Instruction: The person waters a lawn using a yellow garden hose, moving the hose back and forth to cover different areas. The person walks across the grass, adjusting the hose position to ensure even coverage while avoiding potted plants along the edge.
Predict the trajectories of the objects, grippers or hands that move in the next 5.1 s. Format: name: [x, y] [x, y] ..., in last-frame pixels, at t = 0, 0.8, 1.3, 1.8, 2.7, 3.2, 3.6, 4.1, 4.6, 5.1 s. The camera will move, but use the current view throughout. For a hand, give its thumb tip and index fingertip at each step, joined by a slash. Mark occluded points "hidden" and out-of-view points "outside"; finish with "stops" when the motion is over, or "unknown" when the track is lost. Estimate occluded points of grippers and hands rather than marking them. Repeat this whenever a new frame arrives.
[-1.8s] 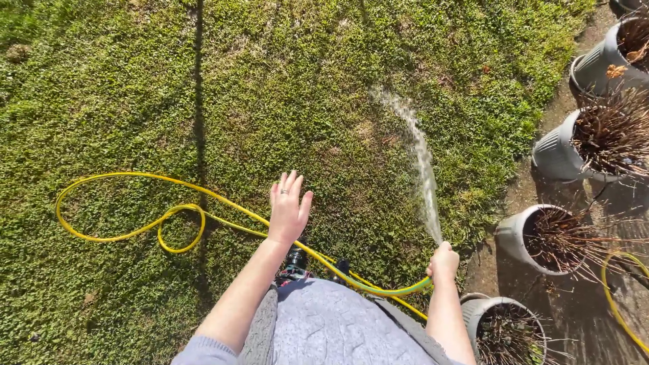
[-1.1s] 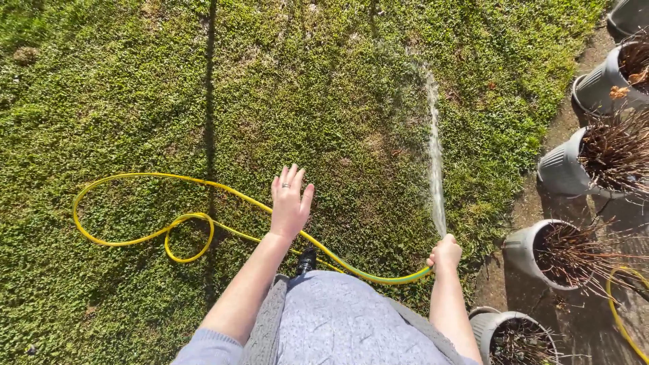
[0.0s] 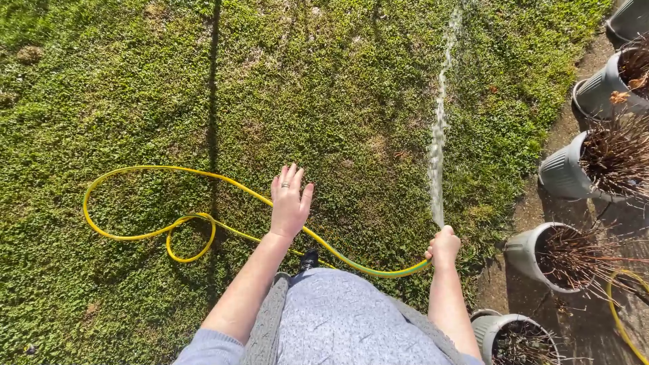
yellow garden hose: [253, 194] [252, 195] [249, 201] [247, 207] [236, 197] [244, 192] [263, 198] [265, 191] [274, 182] [290, 173]
left hand: [313, 184]/[303, 170] [309, 185]/[299, 171] [305, 187]/[295, 173] [300, 189]/[289, 177] [283, 201]/[271, 189] [295, 196]/[283, 184] [318, 185]/[308, 172] [326, 168]/[319, 156] [338, 155]/[331, 144] [359, 124]/[348, 118]
right hand: [444, 231]/[435, 236] [448, 221]/[436, 227] [436, 217]/[424, 223] [425, 214]/[414, 220] [414, 207]/[404, 216] [438, 235]/[429, 241] [448, 246]/[436, 250] [457, 254]/[444, 255] [471, 244]/[459, 242] [463, 175]/[453, 178]

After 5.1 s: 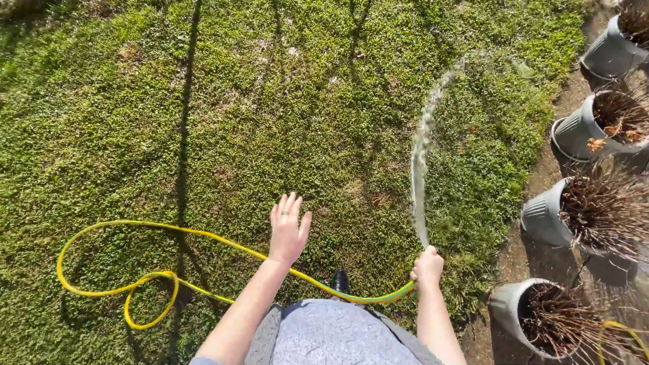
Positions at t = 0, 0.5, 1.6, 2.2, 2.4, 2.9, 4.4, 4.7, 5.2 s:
yellow garden hose: [246, 249] [231, 224] [222, 231] [195, 241] [197, 240] [198, 245] [194, 248] [190, 249] [188, 250]
left hand: [311, 212]/[302, 199] [290, 220]/[278, 210] [194, 249]/[184, 242] [162, 284]/[149, 280] [163, 289]/[152, 285] [162, 303]/[151, 300] [156, 310]/[144, 308] [154, 310]/[141, 309] [150, 316]/[140, 314]
right hand: [431, 250]/[420, 255] [411, 211]/[403, 220] [351, 192]/[348, 205] [310, 179]/[308, 192] [311, 176]/[313, 189] [291, 181]/[294, 195] [284, 174]/[282, 187] [271, 180]/[271, 195] [263, 181]/[265, 196]

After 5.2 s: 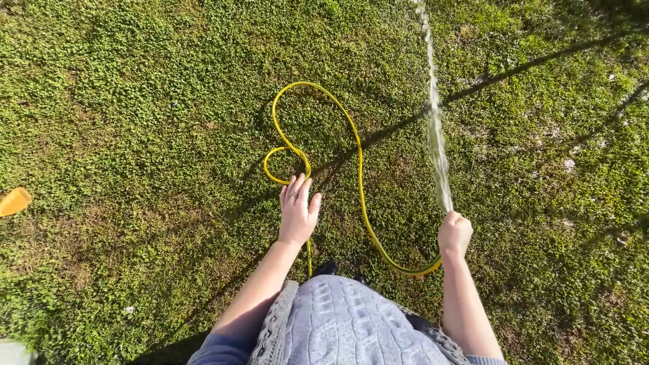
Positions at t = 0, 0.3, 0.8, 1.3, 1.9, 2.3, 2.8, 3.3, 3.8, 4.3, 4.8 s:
yellow garden hose: [361, 182] [360, 181] [360, 180] [356, 183] [372, 186] [374, 197] [379, 195] [370, 191] [365, 188] [346, 197] [333, 166]
left hand: [320, 192]/[313, 180] [316, 194]/[307, 181] [315, 194]/[305, 182] [316, 195]/[306, 183] [326, 197]/[317, 183] [333, 204]/[326, 189] [333, 209]/[323, 196] [312, 230]/[301, 218] [299, 223]/[288, 212] [225, 229]/[218, 220] [157, 241]/[152, 233]
right hand: [455, 217]/[441, 226] [455, 209]/[440, 217] [456, 211]/[440, 218] [456, 225]/[443, 231] [525, 260]/[511, 264] [580, 340]/outside [461, 244]/[449, 258] [467, 258]/[459, 267] [445, 253]/[438, 265] [388, 243]/[390, 254] [349, 224]/[348, 237]

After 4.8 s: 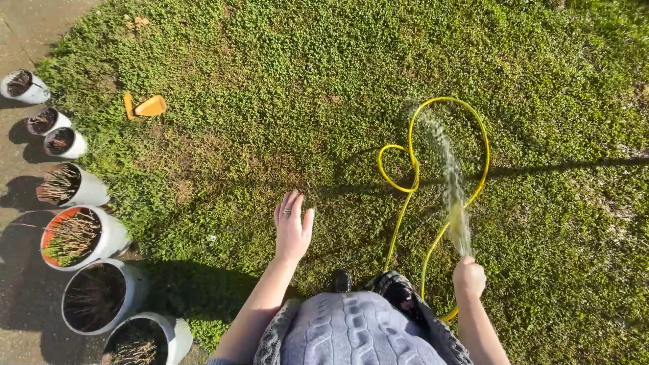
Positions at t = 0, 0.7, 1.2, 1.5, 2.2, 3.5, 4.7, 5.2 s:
yellow garden hose: [475, 195] [454, 175] [449, 153] [447, 145] [403, 123] [404, 121] [410, 124] [403, 120]
left hand: [312, 207]/[303, 196] [274, 173]/[266, 163] [251, 115]/[243, 110] [244, 105]/[236, 101] [208, 53]/[204, 49] [206, 49]/[201, 45] [201, 50]/[195, 45] [193, 49]/[187, 45]
right hand: [470, 260]/[459, 272] [415, 191]/[408, 208] [389, 148]/[387, 167] [385, 140]/[382, 158] [348, 116]/[344, 135] [349, 114]/[346, 131] [353, 111]/[350, 127] [344, 94]/[341, 108]

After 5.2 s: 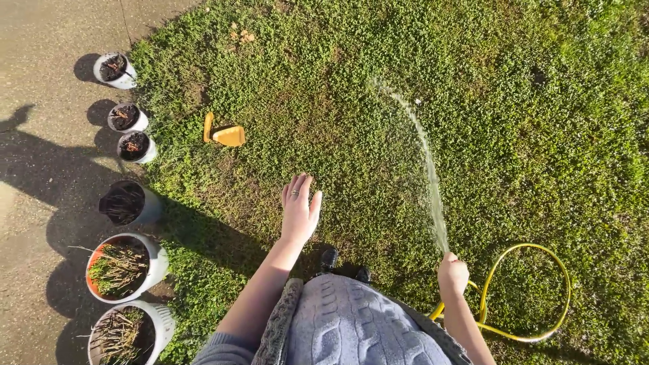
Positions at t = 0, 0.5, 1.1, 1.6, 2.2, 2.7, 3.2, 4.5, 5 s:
left hand: [319, 192]/[312, 176] [315, 191]/[305, 178] [317, 191]/[307, 176] [330, 186]/[321, 172] [341, 182]/[332, 169] [335, 188]/[327, 174] [329, 192]/[321, 178] [371, 211]/[369, 182] [383, 217]/[385, 192]
right hand: [451, 255]/[442, 266] [439, 239]/[429, 252] [480, 252]/[466, 257] [489, 259]/[475, 265] [494, 279]/[490, 286] [450, 282]/[458, 288] [445, 277]/[448, 280] [467, 298]/[450, 309] [461, 340]/[442, 350]

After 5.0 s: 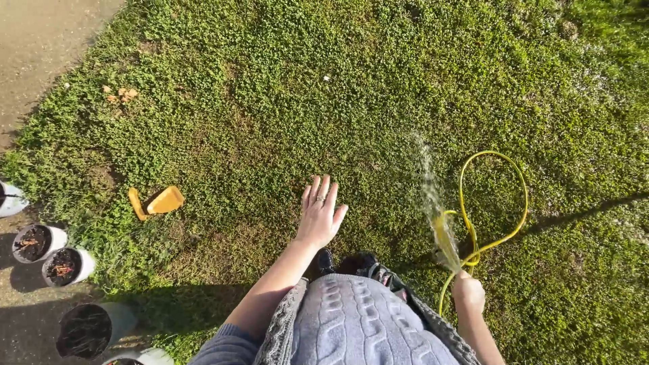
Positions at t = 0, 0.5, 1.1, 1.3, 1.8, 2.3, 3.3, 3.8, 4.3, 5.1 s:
yellow garden hose: [499, 242] [504, 247] [506, 247] [506, 247] [507, 246] [504, 244] [514, 240] [524, 236] [503, 235] [505, 241]
left hand: [347, 206]/[337, 182] [355, 207]/[345, 185] [356, 209]/[342, 191] [357, 209]/[342, 191] [357, 208]/[343, 190] [359, 207]/[346, 190] [389, 202]/[375, 183] [399, 197]/[386, 177] [406, 179]/[393, 159] [405, 179]/[395, 158]
right hand: [464, 269]/[455, 287] [450, 269]/[447, 282] [448, 272]/[447, 288] [447, 269]/[447, 284] [448, 268]/[447, 284] [466, 276]/[458, 289] [502, 270]/[486, 273] [515, 265]/[497, 266] [522, 257]/[503, 256] [491, 274]/[476, 284]

